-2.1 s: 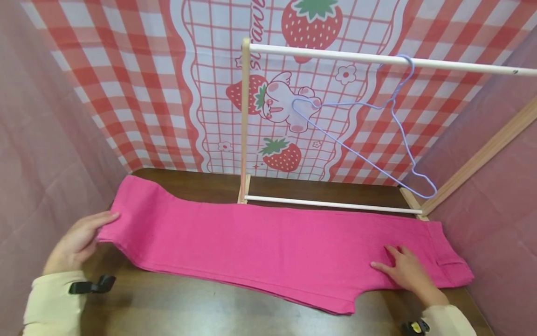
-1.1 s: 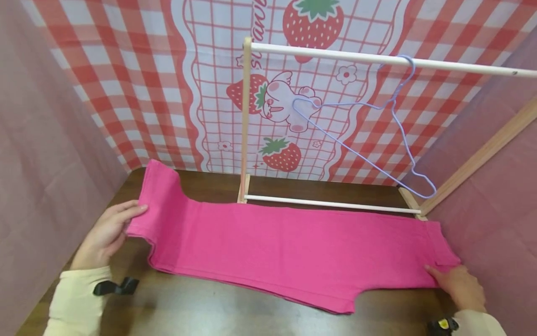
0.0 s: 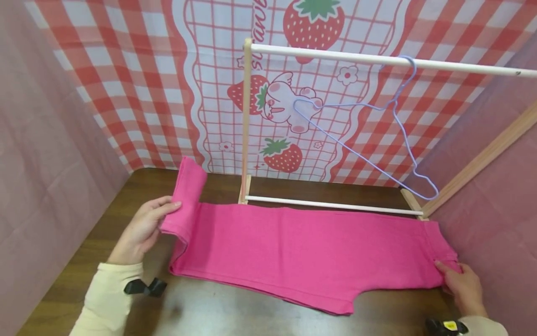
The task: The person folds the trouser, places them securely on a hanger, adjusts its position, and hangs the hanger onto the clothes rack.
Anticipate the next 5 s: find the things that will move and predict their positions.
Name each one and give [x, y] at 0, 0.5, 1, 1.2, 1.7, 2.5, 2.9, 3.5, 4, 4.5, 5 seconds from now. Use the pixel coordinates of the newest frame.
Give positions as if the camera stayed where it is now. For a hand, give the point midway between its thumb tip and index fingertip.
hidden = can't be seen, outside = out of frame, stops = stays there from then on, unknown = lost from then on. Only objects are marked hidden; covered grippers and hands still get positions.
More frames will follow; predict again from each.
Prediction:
pink trousers: [294, 252] [297, 252] [301, 252] [306, 252] [312, 252] [319, 253] stops
left hand: [188, 203] [208, 200] [232, 197] [242, 198] [265, 203] [285, 211] [286, 212] [285, 217] [283, 217] [281, 214] [280, 210]
right hand: [448, 262] [444, 270] [447, 269] [446, 269] [445, 268] [445, 270] [444, 271] [443, 271] [448, 268] [450, 263] [413, 244]

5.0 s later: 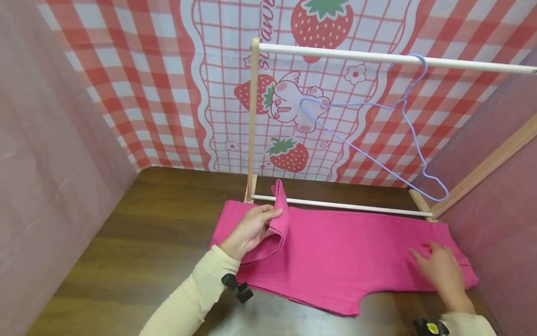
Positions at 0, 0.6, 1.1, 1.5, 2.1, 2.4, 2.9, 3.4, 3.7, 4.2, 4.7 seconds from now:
pink trousers: [326, 254] [326, 254] [326, 254] [322, 254] [310, 260] [305, 267] [304, 275] [304, 277] [304, 279] [302, 277] [300, 274]
left hand: [286, 211] [288, 210] [289, 213] [291, 214] [293, 216] [294, 216] [296, 218] stops
right hand: [421, 246] [386, 230] [360, 227] [343, 227] [319, 232] [306, 235] [299, 237] [296, 239] [300, 239] [296, 236] [301, 244]

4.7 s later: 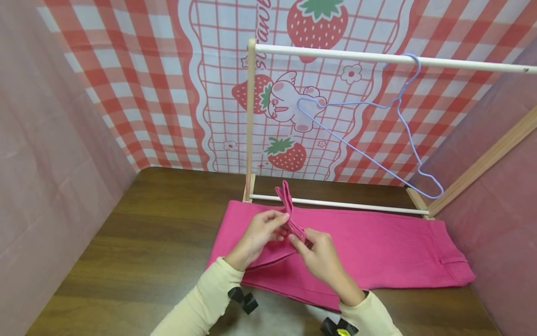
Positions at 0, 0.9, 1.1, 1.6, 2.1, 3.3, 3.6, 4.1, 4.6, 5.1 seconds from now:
pink trousers: [298, 271] [304, 263] [306, 259] [310, 255] [314, 255] [316, 255] [312, 256] [287, 254] [273, 252] [280, 253]
left hand: [294, 218] [293, 248] [282, 250] [250, 252] [241, 250] [233, 234] [226, 227] [195, 219] [176, 225] [191, 230]
right hand: [298, 242] [306, 225] [315, 216] [331, 213] [348, 211] [344, 214] [337, 207] [309, 201] [291, 201] [313, 198]

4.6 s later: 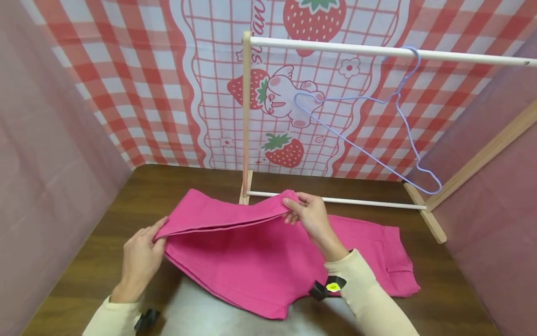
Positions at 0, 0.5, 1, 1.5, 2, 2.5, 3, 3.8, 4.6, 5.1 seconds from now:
pink trousers: [270, 250] [277, 251] [288, 250] [294, 249] [305, 251] [310, 251] [313, 251] stops
left hand: [171, 224] [187, 229] [201, 236] [210, 243] [218, 253] [226, 257] [229, 259] stops
right hand: [289, 198] [311, 195] [341, 192] [366, 197] [390, 206] [406, 212] [416, 224] [416, 272] [418, 275] [409, 270]

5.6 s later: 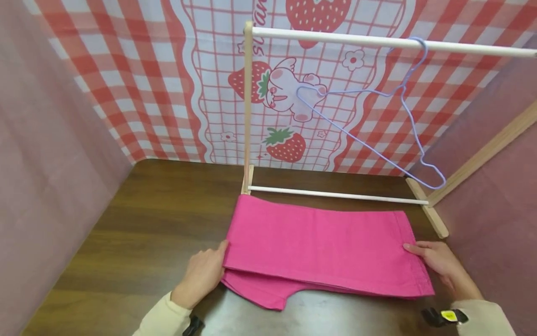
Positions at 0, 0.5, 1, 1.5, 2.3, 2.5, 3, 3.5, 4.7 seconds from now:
pink trousers: [319, 250] [316, 251] [314, 252] [313, 254] [313, 253] [311, 251] [297, 250] stops
left hand: [229, 253] [238, 257] [231, 254] [229, 269] [242, 222] [239, 220] [224, 222] [232, 202] [227, 212]
right hand: [409, 244] [406, 255] [410, 253] [401, 254] [403, 250] [401, 246] [384, 246] [376, 216] [385, 235]

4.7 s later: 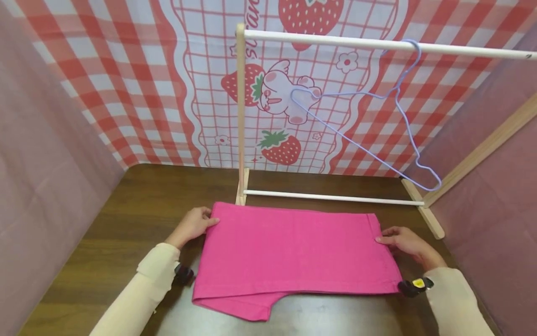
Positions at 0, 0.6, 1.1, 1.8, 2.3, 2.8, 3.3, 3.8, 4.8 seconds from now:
pink trousers: [292, 252] [294, 254] [293, 255] [293, 257] [294, 253] [288, 240] stops
left hand: [222, 216] [217, 256] [212, 280] [218, 235] [218, 229] [216, 223] [210, 242] stops
right hand: [382, 237] [384, 256] [388, 276] [381, 248] [380, 236] [372, 233] [373, 245] stops

